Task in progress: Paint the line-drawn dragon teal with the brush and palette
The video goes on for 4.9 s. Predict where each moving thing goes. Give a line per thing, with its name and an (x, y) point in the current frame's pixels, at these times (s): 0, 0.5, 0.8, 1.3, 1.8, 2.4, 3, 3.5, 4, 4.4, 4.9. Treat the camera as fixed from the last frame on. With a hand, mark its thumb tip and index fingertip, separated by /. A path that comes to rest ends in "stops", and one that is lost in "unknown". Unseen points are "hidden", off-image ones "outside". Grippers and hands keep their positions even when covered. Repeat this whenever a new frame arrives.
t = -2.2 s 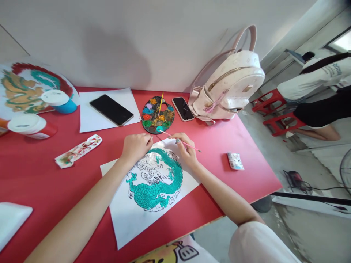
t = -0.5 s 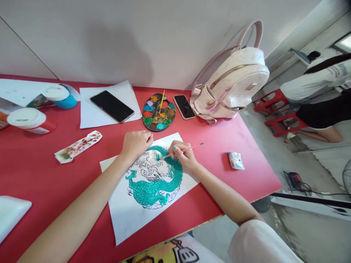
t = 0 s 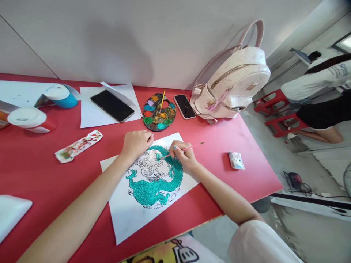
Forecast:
right hand: (173, 145)/(174, 159) (173, 146)/(174, 161) (173, 147)/(174, 162) (172, 152)/(169, 159) (171, 153)/(168, 161) (173, 153)/(170, 162) (173, 151)/(171, 163) stops

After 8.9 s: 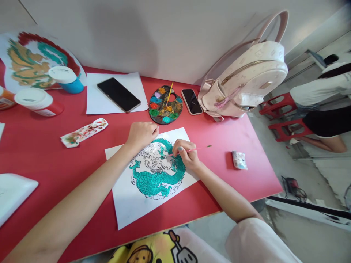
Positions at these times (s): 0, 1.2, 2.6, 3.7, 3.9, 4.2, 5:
pink paintbrush: (188, 151) (188, 148) (189, 145) stops
right hand: (179, 146)/(175, 157) (180, 143)/(175, 153) (183, 138)/(178, 150) stops

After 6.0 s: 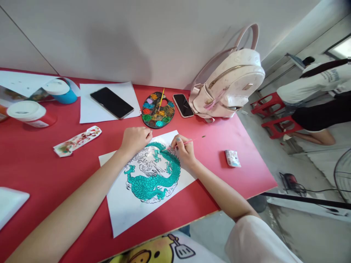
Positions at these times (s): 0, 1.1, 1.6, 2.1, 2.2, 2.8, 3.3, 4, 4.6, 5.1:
pink paintbrush: (183, 144) (214, 153) (236, 196) (217, 184) (217, 180) (190, 199) (176, 204) stops
paper with teal dragon drawing: (150, 176) (150, 179) (147, 153) (148, 160) (152, 165) (157, 173) stops
left hand: (149, 131)/(146, 138) (137, 155)/(134, 147) (129, 165)/(126, 156) (148, 190)/(143, 169) (145, 192)/(142, 169) (155, 196)/(156, 181) (154, 194)/(153, 178) (154, 194)/(154, 180) (155, 194)/(153, 185) (154, 194)/(153, 182)
right hand: (177, 136)/(172, 149) (211, 141)/(195, 158) (244, 192)/(225, 185) (201, 173)/(210, 179) (202, 171)/(210, 178) (187, 189)/(180, 180) (172, 201)/(156, 195) (173, 201)/(156, 198) stops

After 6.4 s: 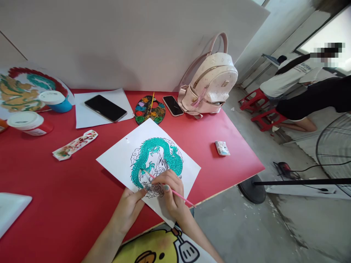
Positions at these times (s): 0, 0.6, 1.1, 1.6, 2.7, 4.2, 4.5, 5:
pink paintbrush: (169, 188) (171, 187) (171, 187) (173, 189) (177, 187) (177, 188) stops
right hand: (168, 184)/(151, 185) (169, 184)/(152, 185) (170, 183)/(153, 186) (171, 182)/(154, 186) (171, 181)/(155, 187) (174, 180)/(158, 187) stops

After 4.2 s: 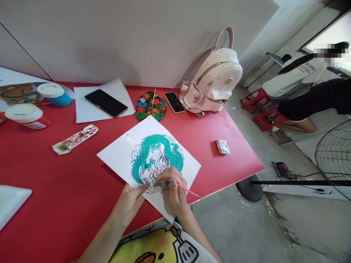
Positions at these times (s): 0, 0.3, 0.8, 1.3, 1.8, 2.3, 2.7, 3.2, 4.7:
pink paintbrush: (178, 185) (179, 185) (179, 185) (188, 186) (183, 186) (178, 181) (175, 184) (174, 186) (165, 165)
left hand: (155, 183)/(152, 167) (155, 183)/(154, 167) (154, 181)/(154, 168) (153, 180)/(152, 167) (152, 181)/(150, 167) (149, 180)/(147, 163) (148, 183)/(146, 165) (147, 181)/(145, 165) (150, 116)/(144, 125)
right hand: (175, 177)/(158, 183) (176, 176)/(159, 183) (177, 176)/(159, 182) (186, 179)/(169, 177) (177, 178)/(167, 180) (175, 176)/(166, 176) (170, 180)/(162, 180) (168, 183)/(157, 184) (152, 166)/(146, 175)

